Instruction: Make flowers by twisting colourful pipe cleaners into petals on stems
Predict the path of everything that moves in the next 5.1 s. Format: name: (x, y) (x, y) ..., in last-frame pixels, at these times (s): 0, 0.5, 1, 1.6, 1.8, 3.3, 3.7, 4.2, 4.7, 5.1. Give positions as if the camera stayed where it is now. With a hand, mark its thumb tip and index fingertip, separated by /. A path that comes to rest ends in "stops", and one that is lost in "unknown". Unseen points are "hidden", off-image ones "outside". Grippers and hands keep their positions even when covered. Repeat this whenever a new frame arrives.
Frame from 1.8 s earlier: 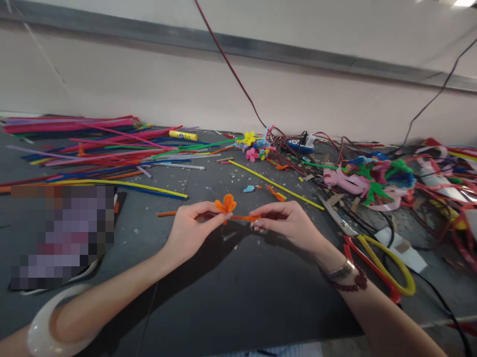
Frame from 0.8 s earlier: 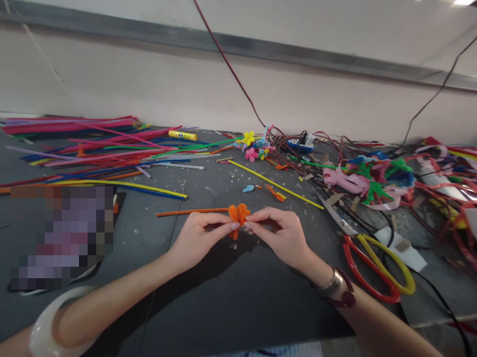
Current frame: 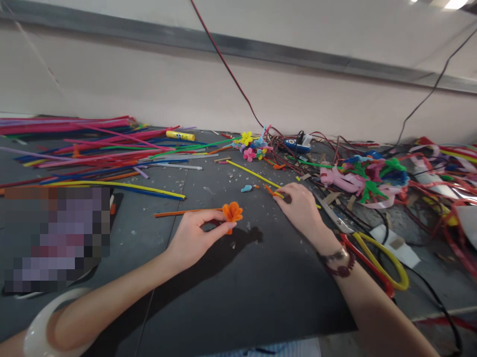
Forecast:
orange pipe-cleaner flower head: (233, 213) (231, 212) (242, 224) (242, 223) (238, 216) (238, 214) (240, 213) (236, 219) stops
short orange pipe-cleaner piece: (275, 193) (252, 208) hidden hidden hidden hidden hidden hidden hidden hidden
left hand: (234, 225)/(233, 226) (230, 223)/(230, 223) (235, 233)/(239, 231) (238, 232)/(238, 234) (237, 228)/(237, 227) (233, 226)/(234, 225) (232, 227)/(236, 227) (229, 222)/(231, 221) (227, 223)/(231, 228) (234, 232)/(237, 225)
right hand: (274, 197)/(270, 196) (264, 203)/(259, 206) (252, 215)/(252, 219) (250, 214)/(249, 219) (253, 212)/(245, 206) (237, 228)/(233, 229) (238, 225)/(240, 228) (240, 229)/(239, 231) (238, 232)/(235, 234) (237, 233)/(236, 233)

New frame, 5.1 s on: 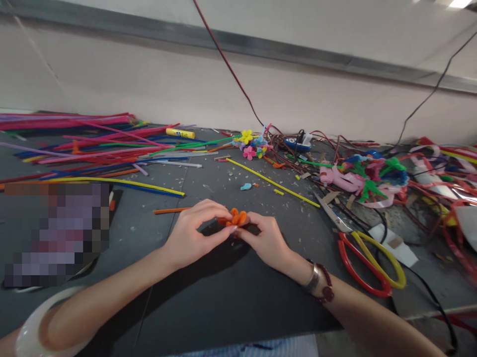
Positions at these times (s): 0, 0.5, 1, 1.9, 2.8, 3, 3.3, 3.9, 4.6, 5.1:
orange pipe-cleaner flower head: (236, 219) (238, 220) (243, 213) (238, 222) (228, 239) (230, 235) (233, 228) (237, 219) (239, 239) (240, 231)
left hand: (233, 229)/(236, 222) (233, 231)/(242, 230) (234, 225)/(237, 224) (231, 230)/(233, 229) (231, 230)/(237, 232) (231, 229)/(238, 230) (227, 222)/(236, 219) (234, 227)/(235, 230) (237, 244)/(239, 249) (236, 238)/(239, 241)
right hand: (236, 230)/(235, 230) (234, 233)/(234, 234) (240, 227)/(239, 222) (236, 235)/(234, 238) (230, 248)/(226, 252) (231, 244)/(229, 251) (235, 239)/(234, 244) (237, 232)/(231, 233) (240, 241)/(238, 249) (246, 229)/(242, 225)

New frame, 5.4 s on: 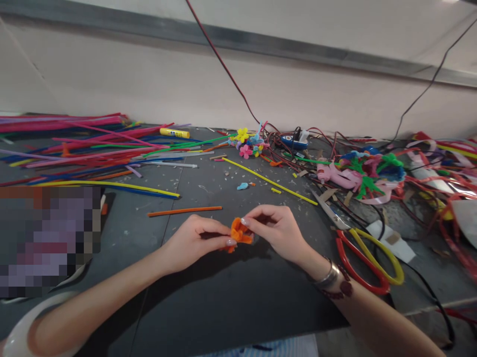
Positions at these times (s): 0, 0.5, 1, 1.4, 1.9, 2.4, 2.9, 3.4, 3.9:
orange pipe-cleaner flower head: (239, 233) (234, 225) (233, 224) (234, 219) (236, 218) (235, 218) (235, 225) (236, 229) (238, 236)
left hand: (235, 243)/(238, 247) (234, 235)/(236, 241) (234, 237)/(231, 242) (234, 228)/(233, 235) (234, 226)/(233, 234) (235, 230)/(234, 235) (233, 238)/(233, 241) (232, 239)/(230, 244) (236, 243)/(227, 249)
right hand: (243, 223)/(242, 227) (243, 231)/(243, 219) (242, 233)/(236, 225) (245, 225)/(238, 222) (247, 223)/(238, 222) (249, 221)/(241, 221) (248, 229)/(242, 225) (232, 243)/(228, 244) (234, 247)/(228, 252)

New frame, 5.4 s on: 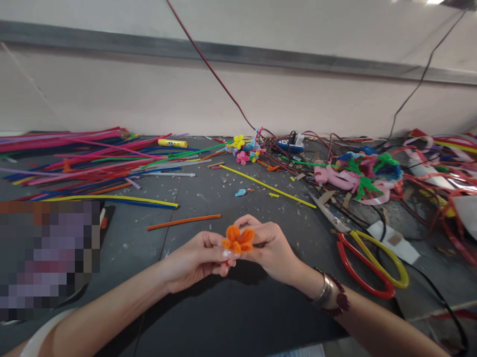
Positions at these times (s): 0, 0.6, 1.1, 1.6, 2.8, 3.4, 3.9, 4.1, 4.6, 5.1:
orange pipe-cleaner flower head: (238, 241) (238, 238) (242, 230) (247, 212) (234, 216) (234, 218) (234, 220) (234, 222) (236, 222) (238, 217)
straight orange pipe cleaner: (183, 221) (183, 221) (183, 221) (183, 221) (204, 237) (199, 269) (201, 273) (203, 284) (206, 290) (208, 246)
left hand: (236, 255)/(232, 258) (235, 255)/(226, 264) (234, 248)/(231, 247) (224, 231)/(226, 226) (230, 231)/(230, 239) (234, 233)/(235, 236) (234, 236)/(230, 249) (235, 240)/(227, 254) (234, 241)/(229, 259) (231, 237)/(238, 240)
right hand: (235, 256)/(231, 258) (230, 260)/(233, 255) (235, 247)/(232, 245) (240, 225)/(237, 230) (236, 228)/(238, 230) (237, 230)/(237, 232) (238, 234)/(238, 234) (238, 236)/(235, 237) (236, 238)/(235, 243) (232, 230)/(230, 236)

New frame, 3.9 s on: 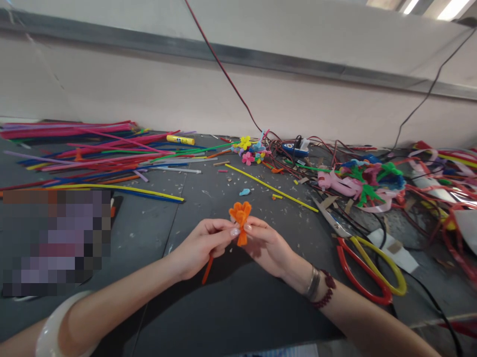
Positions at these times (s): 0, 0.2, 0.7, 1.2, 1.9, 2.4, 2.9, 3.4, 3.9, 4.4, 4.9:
orange pipe-cleaner flower head: (241, 216) (240, 218) (243, 217) (244, 214) (242, 216) (246, 213) (252, 215) (253, 213) (252, 212) (253, 213) (255, 208)
straight orange pipe cleaner: (210, 262) (212, 271) (216, 276) (217, 238) (217, 247) (218, 270) (217, 240) (219, 281) (220, 243) (217, 238) (228, 282)
left hand: (240, 231)/(235, 243) (241, 235)/(232, 248) (240, 236)/(235, 252) (236, 232)/(242, 236) (234, 237)/(235, 241) (237, 231)/(226, 247) (235, 237)/(234, 244) (242, 241)/(237, 258) (235, 237)/(237, 240) (235, 234)/(230, 244) (238, 234)/(241, 241)
right hand: (244, 229)/(244, 229) (244, 231)/(241, 232) (243, 233)/(241, 238) (238, 225)/(236, 231) (236, 227)/(234, 228) (245, 221)/(238, 224) (240, 227)/(233, 227) (247, 224)/(240, 234) (245, 222)/(235, 222) (240, 227)/(236, 225) (248, 218)/(242, 228)

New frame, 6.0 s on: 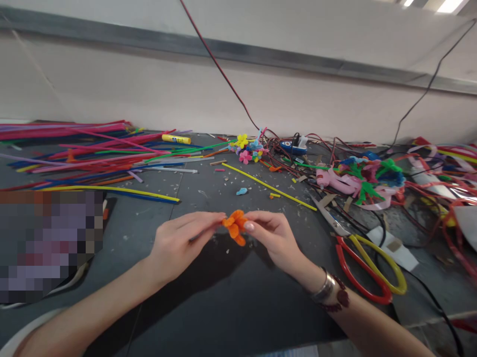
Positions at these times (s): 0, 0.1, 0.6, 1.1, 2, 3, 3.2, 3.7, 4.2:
orange pipe-cleaner flower head: (236, 226) (234, 226) (234, 236) (234, 241) (233, 234) (230, 228) stops
left hand: (214, 228)/(226, 221) (216, 230)/(228, 223) (226, 243)/(235, 238) (230, 249)/(233, 250) (226, 240)/(229, 242) (222, 234)/(228, 234) (217, 232)/(224, 229) (217, 233)/(229, 230) (224, 236)/(228, 234)
right hand: (245, 222)/(237, 222) (242, 226)/(236, 225) (240, 231)/(237, 233) (239, 235)/(240, 240) (241, 227)/(241, 242) (241, 227)/(240, 241) (239, 232)/(234, 248) (239, 235)/(235, 244) (242, 233)/(238, 237)

